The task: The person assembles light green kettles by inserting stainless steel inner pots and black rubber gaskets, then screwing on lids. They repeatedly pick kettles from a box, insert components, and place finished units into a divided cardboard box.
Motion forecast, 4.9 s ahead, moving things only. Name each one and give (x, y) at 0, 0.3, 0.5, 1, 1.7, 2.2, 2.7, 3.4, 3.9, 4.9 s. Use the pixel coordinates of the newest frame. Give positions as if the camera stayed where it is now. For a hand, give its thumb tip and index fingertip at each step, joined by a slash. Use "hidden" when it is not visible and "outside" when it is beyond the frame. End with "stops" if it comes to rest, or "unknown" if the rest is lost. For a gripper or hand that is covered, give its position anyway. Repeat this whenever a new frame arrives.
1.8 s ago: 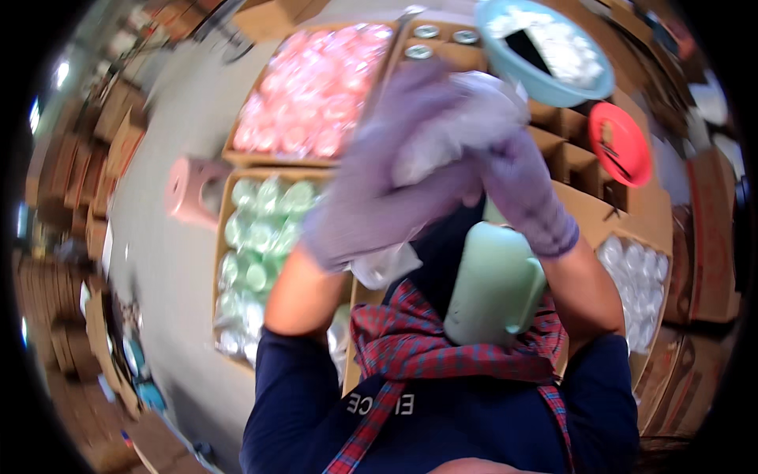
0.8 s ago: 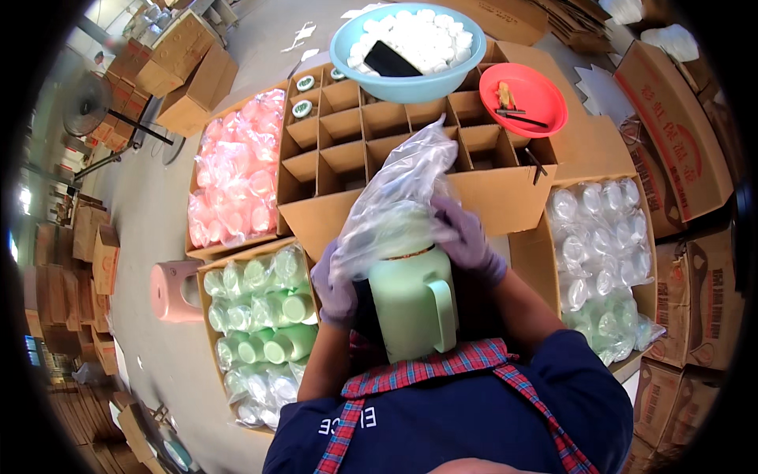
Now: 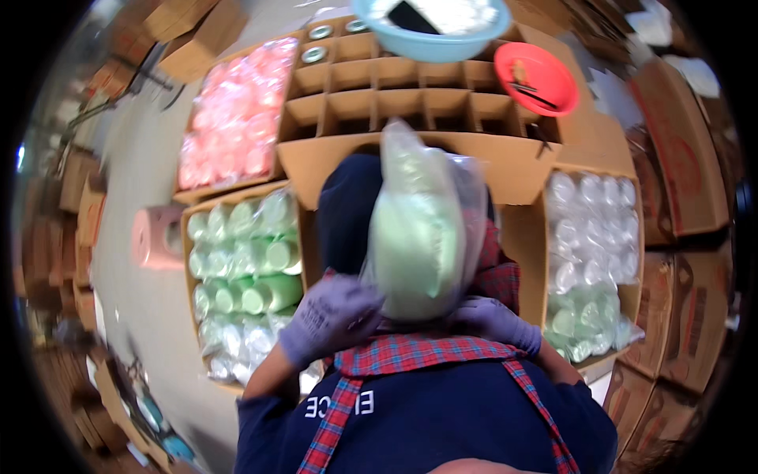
light green kettle: (417, 243) (419, 238) (323, 285) (285, 294) (292, 294) (292, 294) hidden hidden hidden hidden
clear plastic bag: (426, 219) (414, 202) (304, 287) (279, 294) (290, 295) (290, 295) hidden hidden hidden hidden
light green kettle: (272, 294) (272, 294) (272, 294) (272, 294) (272, 294) (266, 301) (293, 233) (358, 224) (426, 217) (432, 250)
light green cup-shaped kettle cap: (256, 299) (256, 299) (256, 299) (256, 299) (256, 299) (254, 311) (300, 266) (564, 78) (547, 76) (547, 76)
thin dark metal blade: (539, 98) (539, 98) (539, 98) (539, 98) (539, 98) (539, 98) (539, 98) (539, 98) (524, 105) (517, 254)
left hand: (380, 317)/(384, 302) (414, 247)/(403, 220) (320, 317)/(315, 294) (282, 320)/(273, 313) (272, 302)/(267, 297) (252, 283)/(248, 287) (253, 249)/(258, 259) (312, 184)/(306, 195) (385, 200)/(373, 203) (395, 240)/(380, 226)
right hand: (456, 336)/(448, 326) (458, 324)/(455, 310) (450, 315)/(445, 302) (427, 295)/(416, 283) (421, 287)/(413, 275) (424, 288)/(415, 269) (327, 298)/(292, 262) (549, 88)/(567, 63) (538, 108)/(536, 108) (535, 261)/(528, 229)

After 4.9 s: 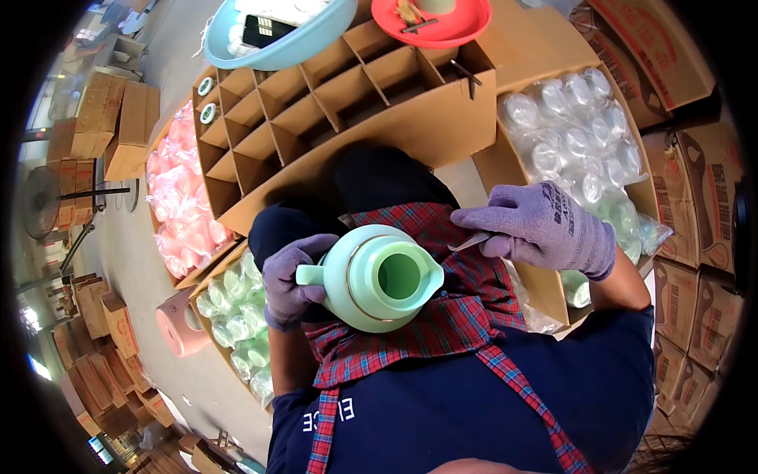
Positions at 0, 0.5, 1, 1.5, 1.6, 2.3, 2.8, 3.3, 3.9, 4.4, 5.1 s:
light green kettle: (373, 278) (404, 280) (360, 297) (336, 312) (342, 310) (348, 248) (355, 240) (331, 242) stops
thin dark metal blade: (470, 242) (473, 266) (458, 292) (423, 314) (432, 305) (488, 40) (437, 25) (441, 37) stops
round light green kettle base: hidden hidden hidden hidden hidden (313, 187) (348, 193) (330, 205) (293, 171) (244, 154) (284, 127)
black round screw gasket: hidden hidden hidden hidden hidden hidden (347, 192) (330, 205) (305, 191) (257, 145) (294, 123)
left hand: (322, 298)/(318, 273) (349, 270)/(353, 243) (313, 332)/(294, 286) (322, 328)/(295, 300) (326, 337)/(297, 303) (324, 311)/(322, 309) (301, 200)/(316, 192) (285, 237)/(288, 215) (263, 207)/(278, 157) (236, 167)/(237, 143) (262, 143)/(261, 122)
right hand: (487, 252)/(465, 218) (494, 273)/(480, 247) (428, 315)/(395, 285) (397, 325)/(359, 309) (405, 319)/(370, 301) (498, 49)/(490, 39) (450, 30)/(454, 29) (377, 196)/(380, 147) (303, 147)/(291, 133) (255, 155)/(248, 120) (296, 142)/(267, 100)

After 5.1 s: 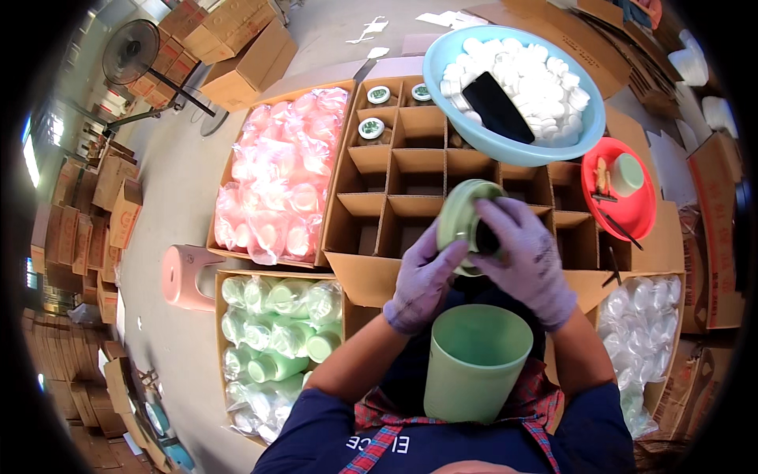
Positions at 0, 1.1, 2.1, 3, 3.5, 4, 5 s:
light green kettle: (476, 363) (476, 363) (535, 406) (531, 380) (463, 375) (463, 375) (474, 392)
round light green kettle base: (469, 225) hidden (526, 229) (526, 229) (526, 229) (478, 230) (493, 361)
black round screw gasket: (486, 233) hidden (530, 226) (530, 226) (530, 226) (496, 248) (495, 355)
shiny silver inner pot: (371, 128) (504, 258) (494, 415) (478, 387) (469, 372) (469, 372) hidden
left hand: (457, 239)/(453, 204) (483, 312)/(465, 226) (501, 461)/(515, 408) (454, 415)/(453, 379) (398, 329)/(394, 302) (486, 280)/(479, 231) (447, 400)/(474, 370)
right hand: (482, 258)/(488, 200) (585, 277)/(555, 224) (565, 402)/(565, 372) (588, 382)/(577, 353) (469, 309)/(482, 295) (484, 275)/(507, 211) (536, 382)/(512, 367)

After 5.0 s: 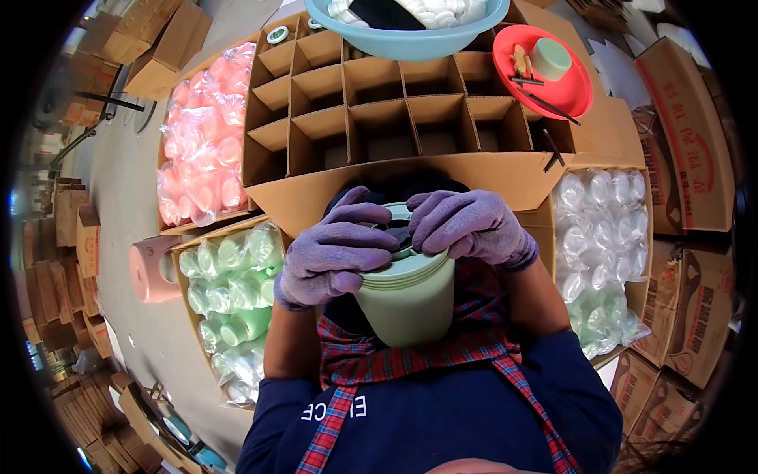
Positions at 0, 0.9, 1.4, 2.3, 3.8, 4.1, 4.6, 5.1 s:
light green kettle: (405, 290) (403, 284) (391, 292) (431, 351) (424, 360) (438, 356) (395, 274) (407, 253)
round light green kettle base: (400, 243) (400, 245) (393, 252) (439, 354) (459, 363) (468, 358) (385, 209) hidden
black round screw gasket: (400, 236) (400, 242) (394, 250) (440, 359) (459, 371) (471, 361) hidden hidden
T-shaped metal wrench: (553, 152) (553, 152) (553, 152) (553, 152) (464, 395) (480, 347) (539, 144) hidden
left hand: (356, 294)/(387, 259) (345, 226)/(344, 199) (358, 239)/(370, 208) (430, 300)/(441, 288) (465, 292)/(455, 302) (410, 321)/(410, 318) (358, 316)/(371, 308) (366, 283)/(354, 280)
right hand: (461, 263)/(431, 250) (430, 349)/(427, 248) (421, 367)/(408, 259) (478, 368)/(438, 364) (479, 401)/(484, 382) (484, 355)/(490, 336) (543, 145)/(549, 136) (465, 20)/outside

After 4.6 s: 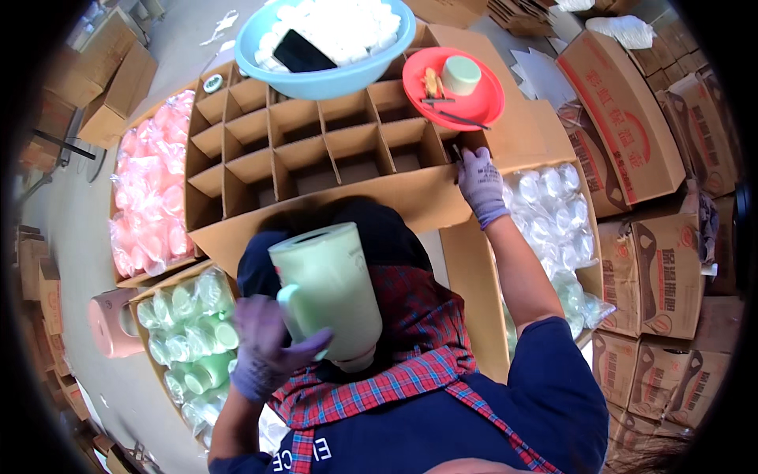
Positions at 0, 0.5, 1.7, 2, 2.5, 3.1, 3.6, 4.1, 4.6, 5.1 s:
light green kettle: (329, 296) (341, 279) (340, 278) (335, 276) (345, 265) (348, 306) (338, 316) (342, 309) (341, 323) (341, 323)
light green cup-shaped kettle cap: (461, 75) (461, 75) (461, 75) (461, 75) (467, 76) (365, 247) (327, 269) (335, 250) (315, 251) (315, 251)
white stopper: hidden hidden (354, 253) (359, 246) (364, 238) hidden hidden hidden hidden hidden
left hand: (304, 341)/(313, 331) (306, 309)/(296, 308) (309, 301)/(300, 303) (310, 298)/(301, 302) (307, 286)/(310, 271) (375, 340)/(360, 327) (408, 340)/(393, 317) (373, 345)/(355, 326) (195, 355)/(170, 359) (211, 339)/(201, 339)
right hand: (463, 160)/(468, 150) (377, 56)/(362, 36) (378, 257)/(339, 233) (359, 307)/(319, 258) (466, 86)/(477, 57) (369, 269)/(379, 212) (354, 258)/(352, 217) (383, 187)/(368, 169) (459, 168)/(452, 154) (438, 193)/(429, 173)

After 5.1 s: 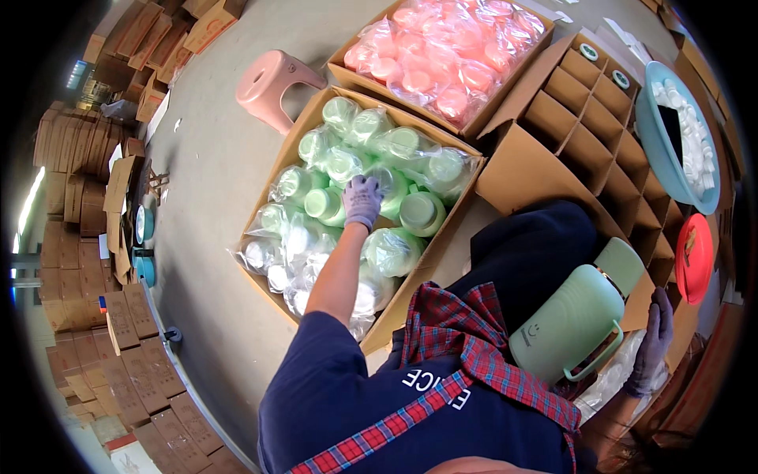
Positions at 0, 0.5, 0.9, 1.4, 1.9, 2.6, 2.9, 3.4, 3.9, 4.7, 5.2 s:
light green kettle: (568, 325) (568, 325) (568, 325) (568, 325) (582, 317) (570, 320) (418, 281) (364, 226) stops
light green cup-shaped kettle cap: (617, 265) (617, 265) (617, 265) (617, 265) (625, 274) (606, 270) (340, 238) hidden hidden hidden hidden
clear plastic bag: (381, 182) (628, 184) (642, 169) (620, 235) (625, 313) (586, 304) (415, 281) (362, 226) stops
light green kettle: (327, 205) (327, 205) (327, 205) (327, 205) (327, 205) (327, 205) (327, 205) (327, 205) (327, 205) (338, 201) (307, 189)
left hand: (382, 190)/(373, 180) (628, 263)/(656, 123) (614, 161)/(621, 128) (572, 231)/(576, 208) (539, 323)/(560, 312) (568, 324)/(579, 290) (379, 291)/(385, 277) (353, 244)/(341, 232) (381, 256)/(385, 263) (336, 189)/(324, 184) (286, 170)/(277, 175)
right hand: (656, 309)/(660, 292) (660, 170)/(651, 166) (689, 169)/(700, 148) (624, 278)/(631, 258) (550, 372)/(567, 364) (530, 391)/(533, 379) (526, 379)/(530, 355) (520, 355)/(523, 331) (525, 341)/(527, 326) (521, 347)/(525, 332) (538, 334)/(546, 310)

